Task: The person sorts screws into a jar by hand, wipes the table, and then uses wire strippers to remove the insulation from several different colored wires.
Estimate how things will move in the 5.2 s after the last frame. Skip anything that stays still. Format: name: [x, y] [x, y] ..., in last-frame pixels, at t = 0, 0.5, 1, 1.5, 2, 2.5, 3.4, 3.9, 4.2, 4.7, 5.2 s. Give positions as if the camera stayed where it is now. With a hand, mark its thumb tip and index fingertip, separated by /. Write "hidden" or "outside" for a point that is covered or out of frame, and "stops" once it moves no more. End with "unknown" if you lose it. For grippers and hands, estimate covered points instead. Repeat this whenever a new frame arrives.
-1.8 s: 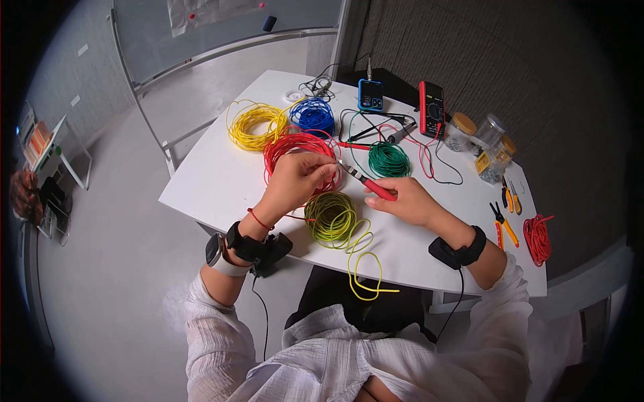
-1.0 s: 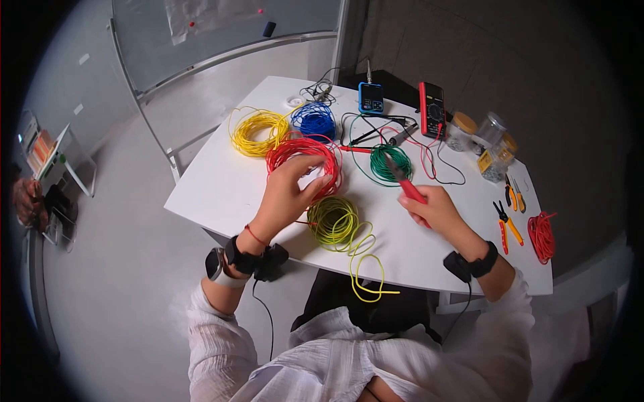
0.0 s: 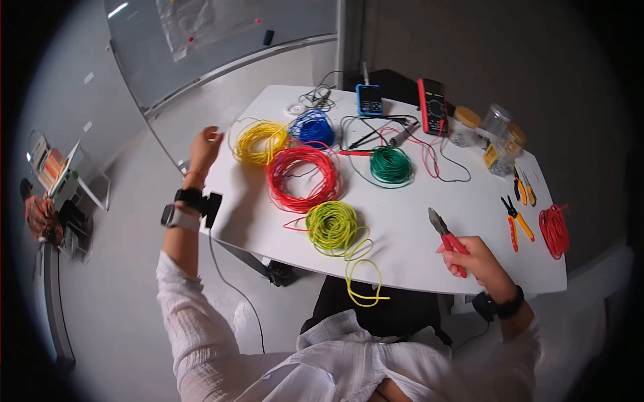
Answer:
red-handled cutting pliers: [448, 237] [458, 236] [461, 260] [466, 210] [459, 221] [456, 225] [460, 226] [459, 225] [460, 225] [460, 225] [458, 230]
dark green wire coil: [390, 165] [390, 165] [396, 166] [415, 169] [407, 170] [405, 170] [403, 171] stops
left hand: [220, 133]/[215, 128] [326, 172]/[332, 164] [379, 120]/[377, 120] [446, 187]/[443, 195] [443, 194]/[444, 199] [441, 195]/[441, 200] [442, 199]/[440, 203] [443, 201]/[443, 204] [443, 201]/[443, 203] [443, 202]/[444, 205] [442, 204]/[440, 210]
right hand: [446, 256]/[441, 255] [456, 252]/[450, 251] [459, 279]/[457, 270] [461, 229]/[463, 224] [456, 239]/[459, 241] [453, 244]/[455, 237] [455, 245]/[463, 231] [454, 245]/[465, 225] [454, 246]/[465, 226] [456, 244]/[465, 230] [457, 244]/[465, 239]

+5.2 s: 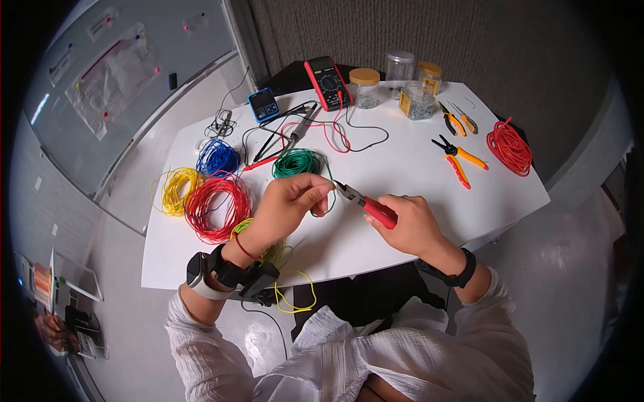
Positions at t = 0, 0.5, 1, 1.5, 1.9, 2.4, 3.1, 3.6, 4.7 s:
red-handled cutting pliers: [366, 203] [400, 195] [430, 194] [433, 193] [408, 195] [373, 191] [367, 188] [366, 198] [394, 246]
left hand: [327, 188]/[332, 193] [247, 176]/[232, 148] [200, 281]/[201, 271] [219, 263]/[212, 253] [221, 263]/[218, 257] [209, 259]/[207, 252] [213, 243]/[210, 239] [204, 285]/[206, 273] [329, 256]/[339, 250]
right hand: [369, 218]/[379, 209] [395, 219]/[398, 209] [428, 204]/[415, 200] [432, 206]/[416, 200] [411, 215]/[411, 190] [384, 207]/[382, 182] [374, 210]/[373, 182] [363, 224]/[348, 209] [379, 265]/[379, 232]

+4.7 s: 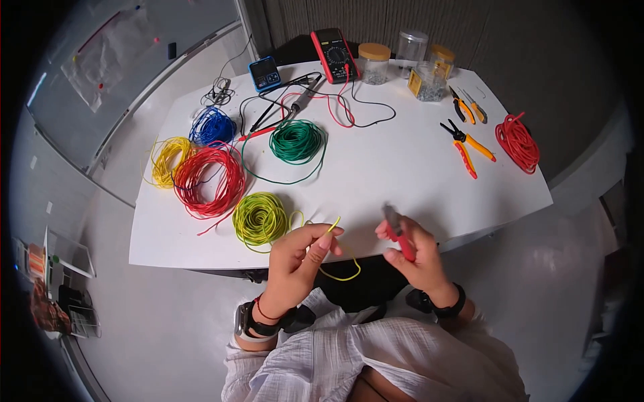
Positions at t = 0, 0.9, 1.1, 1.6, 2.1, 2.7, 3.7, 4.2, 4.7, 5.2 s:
red-handled cutting pliers: [399, 232] [367, 254] [367, 255] [368, 257] [370, 262] [370, 263] [369, 263] [370, 261] stops
left hand: [328, 239]/[339, 233] [332, 251]/[335, 243] [332, 253]/[337, 245] [331, 254]/[336, 247] [333, 256]/[338, 251] [333, 256]/[338, 254] [330, 255]/[336, 255] [335, 254]/[340, 251] [340, 254]/[343, 250] [334, 261]/[338, 258]
right hand: [381, 252]/[383, 216] [371, 271]/[373, 235] [371, 274]/[374, 237] [372, 272]/[374, 239] [368, 283]/[374, 255] [365, 287]/[369, 258] [368, 291]/[364, 270] [369, 283]/[369, 252] [373, 286]/[374, 249] [374, 272]/[385, 241]

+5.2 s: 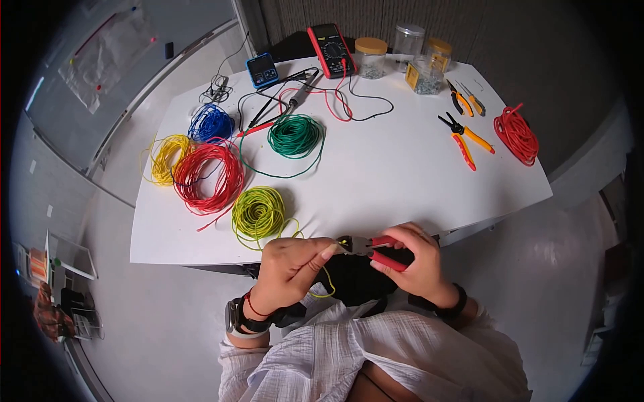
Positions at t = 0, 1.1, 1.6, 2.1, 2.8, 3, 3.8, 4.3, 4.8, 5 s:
red-handled cutting pliers: [373, 249] [369, 249] [369, 252] [368, 253] [370, 257] [370, 259] [370, 255] [361, 263] [364, 271] [369, 278]
left hand: [334, 252]/[337, 249] [334, 247]/[337, 240] [334, 248]/[337, 239] [335, 253]/[338, 244] [335, 255]/[338, 251] [334, 258]/[338, 253] [332, 248]/[337, 243] [322, 258]/[328, 254] [319, 265]/[325, 257] [324, 274]/[329, 266]
right hand: [374, 264]/[384, 232] [363, 277]/[365, 236] [364, 279]/[365, 239] [365, 279]/[366, 242] [367, 284]/[366, 250] [365, 285]/[366, 253] [377, 292]/[364, 254] [376, 306]/[354, 270] [371, 305]/[359, 268] [375, 311]/[362, 273]

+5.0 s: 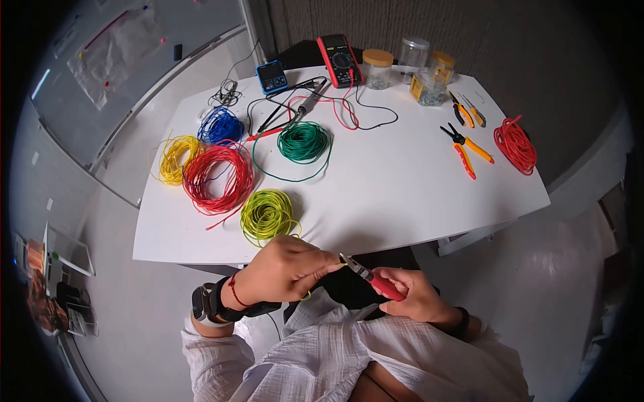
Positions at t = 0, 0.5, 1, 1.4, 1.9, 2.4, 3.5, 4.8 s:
red-handled cutting pliers: [373, 278] [376, 267] [370, 271] [365, 262] [369, 267] [381, 257] [375, 270] [490, 238]
left hand: [333, 272]/[338, 264] [336, 255]/[347, 249] [327, 261]/[339, 250] [320, 254]/[331, 242] [332, 255]/[339, 247] [328, 241]/[330, 241] [335, 260]/[337, 257] [286, 239]/[296, 244]
right hand: [379, 310]/[366, 273] [379, 306]/[366, 276] [372, 300]/[366, 267] [370, 294]/[358, 266] [374, 297]/[364, 268] [376, 279]/[379, 246] [375, 289]/[377, 266] [468, 249]/[471, 240]

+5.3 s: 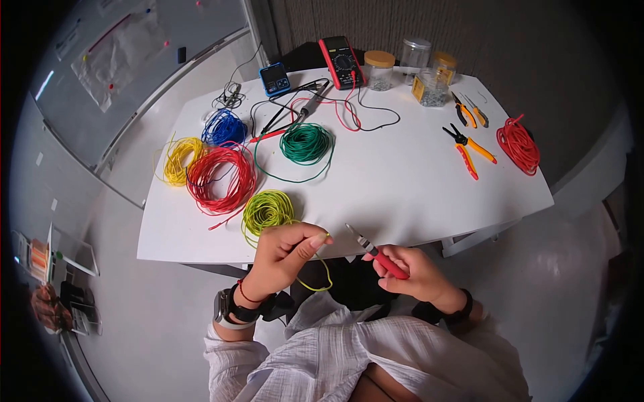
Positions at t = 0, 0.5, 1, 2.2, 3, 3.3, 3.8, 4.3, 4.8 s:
red-handled cutting pliers: [377, 254] [418, 232] [361, 168] [405, 139] stops
yellow-green wire coil: [269, 214] [269, 214] [267, 217] [265, 213] [266, 214] [266, 215] [266, 219] [267, 220] [279, 226]
left hand: [321, 239]/[327, 242] [312, 257]/[317, 256] [317, 273]/[318, 265] [246, 238]/[252, 223] [252, 250]/[254, 235] [243, 246]/[247, 231] [219, 229]/[222, 214] [224, 230]/[226, 218] [254, 292]/[241, 268]
right hand: [379, 285]/[368, 258] [411, 259]/[408, 241] [384, 177]/[382, 163] [365, 168]/[359, 146] [324, 172]/[320, 158] [327, 191]/[310, 179] [302, 281]/[287, 256] [326, 281]/[334, 278] [379, 293]/[372, 284]

